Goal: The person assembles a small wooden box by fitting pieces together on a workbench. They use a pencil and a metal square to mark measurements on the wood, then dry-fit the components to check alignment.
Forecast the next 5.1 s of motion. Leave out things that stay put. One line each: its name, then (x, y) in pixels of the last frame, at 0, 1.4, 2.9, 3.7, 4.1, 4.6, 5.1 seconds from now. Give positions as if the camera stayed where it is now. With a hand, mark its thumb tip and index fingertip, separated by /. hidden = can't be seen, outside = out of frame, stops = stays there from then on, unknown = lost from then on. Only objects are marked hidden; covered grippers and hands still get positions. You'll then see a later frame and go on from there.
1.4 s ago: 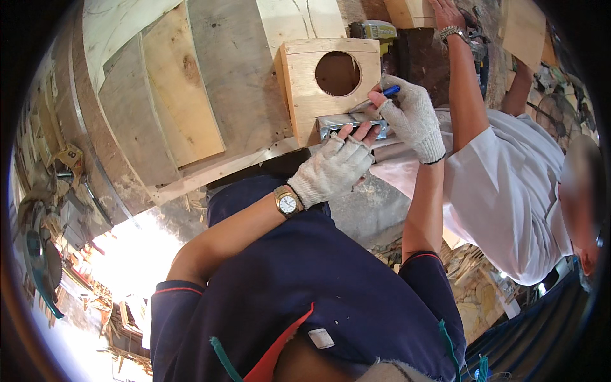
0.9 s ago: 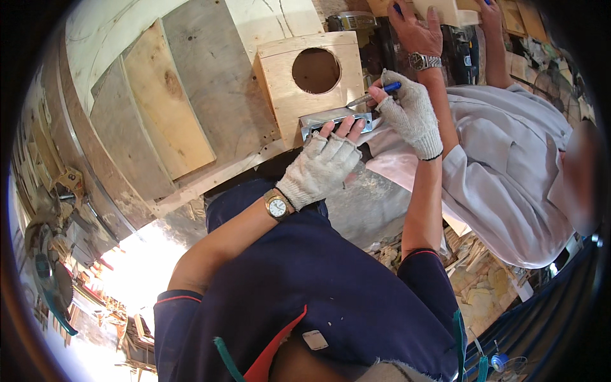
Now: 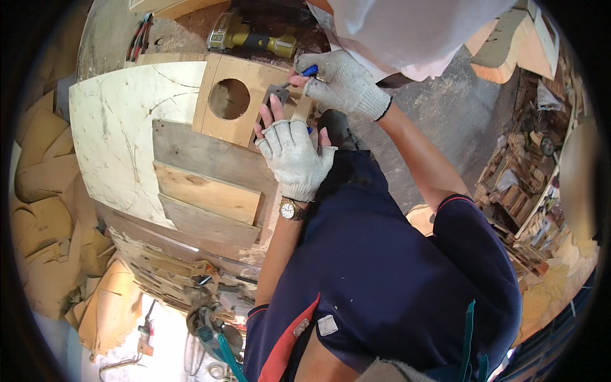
blue ballpoint pen: (302, 75) (308, 110) (353, 96) (351, 71) (363, 72) (237, 128) (248, 126)
shiny rectangular metal plate: (273, 107) (271, 108) (282, 98) (282, 99) (292, 96) (273, 107) (278, 107)
left hand: (323, 130)/(300, 125) (320, 145)/(298, 121) (365, 124)/(305, 91) (361, 123)/(307, 92) (356, 116)/(301, 90) (357, 120)/(307, 94) (363, 118)/(309, 88)
right hand: (291, 84)/(299, 75) (295, 119)/(299, 109) (336, 98)/(327, 89) (337, 82)/(335, 72) (327, 61)/(331, 59) (230, 135)/(235, 122) (244, 137)/(248, 120)

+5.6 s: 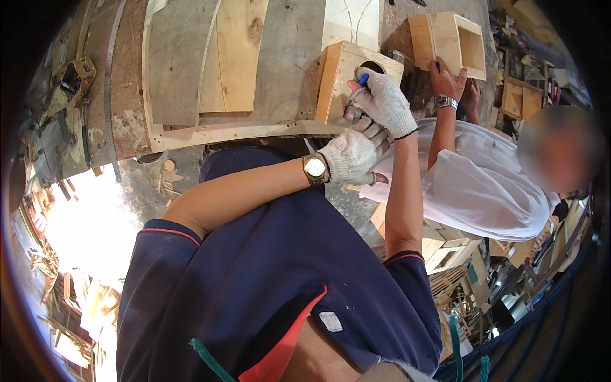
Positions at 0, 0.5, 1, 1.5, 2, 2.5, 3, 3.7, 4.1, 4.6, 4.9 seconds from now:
blue ballpoint pen: (357, 90) (385, 88) (402, 177) (352, 174) (279, 90) (218, 79) (232, 94) (241, 89) (246, 91) (268, 88) (267, 74)
shiny rectangular metal plate: (356, 115) (360, 115) (349, 19) outside stops
blue pen cap: hidden hidden (326, 11) (273, 37) (217, 78) (192, 101) (202, 101) (214, 102) (221, 106) (261, 114) hidden
left hand: (382, 180)/(384, 141) (376, 171)/(384, 141) (344, 26)/(324, 21) (314, 6)/(308, 18) (206, 82)/(215, 74) (184, 104)/(189, 96) (219, 119)/(224, 124) (220, 106)/(217, 111) (226, 107)/(206, 116) (209, 63)/(189, 40) (215, 66)/(195, 39)
right hand: (348, 83)/(362, 85) (384, 81)/(386, 84) (405, 170)/(401, 171) (348, 167)/(350, 172) (286, 87)/(285, 90) (217, 62)/(220, 69) (225, 82)/(232, 98) (248, 75)/(244, 88) (252, 76)/(243, 90) (266, 67)/(256, 86) (258, 74)/(255, 88)

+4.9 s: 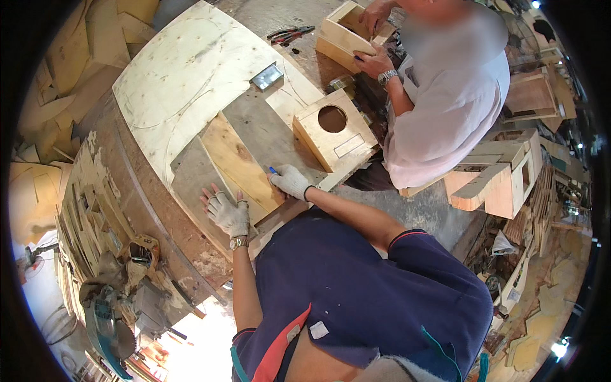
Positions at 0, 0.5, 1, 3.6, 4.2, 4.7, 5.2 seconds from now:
light yellow plywood panel: (241, 167) (241, 167) (241, 167) (241, 167) (241, 167) (230, 166) (276, 130)
grey plywood panel: (200, 183) (200, 183) (200, 183) (220, 194) (219, 193) (217, 191) (207, 212)
left hand: (239, 191)/(211, 184) (239, 193)/(211, 185) (239, 196)/(213, 187) (223, 224)/(233, 224) (217, 227)/(224, 221) (217, 225)/(225, 219) (202, 242)/(212, 251)
right hand: (269, 176)/(275, 186) (269, 177)/(275, 187) (270, 181)/(277, 189) (291, 157)/(303, 130) (276, 168)/(281, 148) (248, 181)/(253, 181) (290, 152)/(293, 146)

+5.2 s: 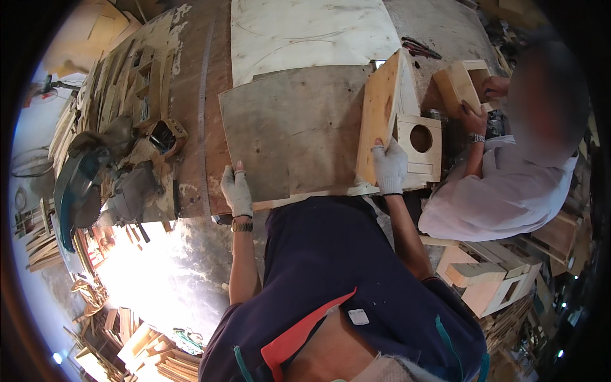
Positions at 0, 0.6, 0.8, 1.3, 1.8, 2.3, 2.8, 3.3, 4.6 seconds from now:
light yellow plywood panel: (380, 115) (253, 140) (302, 118) (369, 116) (369, 117) (369, 118) (367, 119) (363, 109) (361, 98)
grey plywood panel: (263, 138) (182, 183) (190, 182) (266, 127) (272, 127) (271, 124) (234, 134) (284, 105) (280, 104)
left hand: (238, 162)/(241, 175) (185, 215)/(188, 213) (193, 217)/(198, 218) (258, 159)/(251, 171) (265, 151)/(242, 149) (307, 152)/(267, 131) (248, 165)/(229, 151) (295, 150)/(277, 133) (290, 153)/(273, 135)
right hand: (374, 140)/(377, 137) (277, 155)/(282, 155) (320, 144)/(325, 141) (370, 149)/(375, 143) (368, 148)/(372, 140) (369, 148)/(373, 141) (366, 146)/(370, 136) (364, 140)/(368, 131) (357, 142)/(366, 139)

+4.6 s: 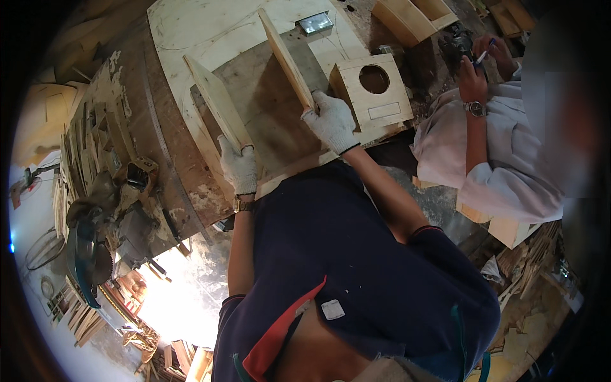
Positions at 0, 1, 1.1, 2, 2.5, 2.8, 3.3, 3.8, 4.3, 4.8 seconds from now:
light yellow plywood panel: (289, 65) (295, 77) (294, 76) (293, 75) (294, 75) (288, 76) hidden hidden hidden hidden
grey plywood panel: (218, 105) (223, 105) (223, 104) (223, 105) (228, 102) (231, 103) (235, 100) (268, 95) (259, 82) (246, 59)
left hand: (245, 146)/(225, 136) (254, 146)/(235, 134) (253, 146)/(234, 136) (253, 145)/(235, 140) (262, 140)/(235, 134) (264, 143)/(240, 136) (274, 150)/(256, 133) (259, 152)/(246, 142) (253, 128)/(255, 130) (276, 123)/(252, 111)
right hand: (304, 109)/(313, 103) (310, 110)/(316, 103) (306, 110)/(313, 104) (307, 110)/(312, 101) (313, 105)/(323, 88) (314, 98)/(328, 80) (298, 130)/(304, 116) (296, 135)/(316, 123) (291, 116)/(310, 108) (310, 166)/(316, 166)

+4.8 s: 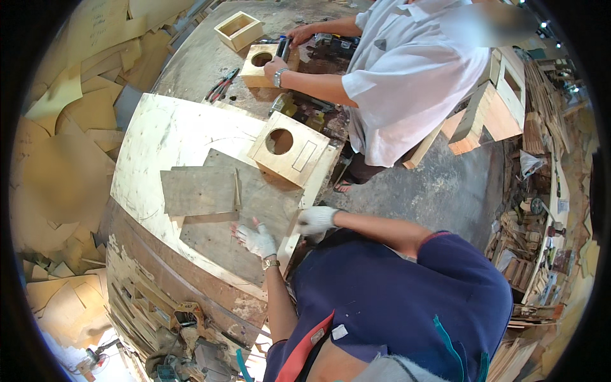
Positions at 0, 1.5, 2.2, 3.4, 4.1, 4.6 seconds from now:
small metal try square: hidden (558, 172) (558, 172) (557, 170) (548, 192) (534, 218)
left hand: (255, 220)/(233, 222) (485, 233)/(484, 232) (544, 200)/(543, 197) (537, 173)/(534, 168) (534, 191)/(530, 184) (527, 218)/(523, 217)
right hand: (299, 232)/(306, 228) (476, 283)/(471, 286) (519, 236)/(519, 238) (548, 172)/(550, 177) (540, 193)/(536, 195) (520, 207)/(518, 202)

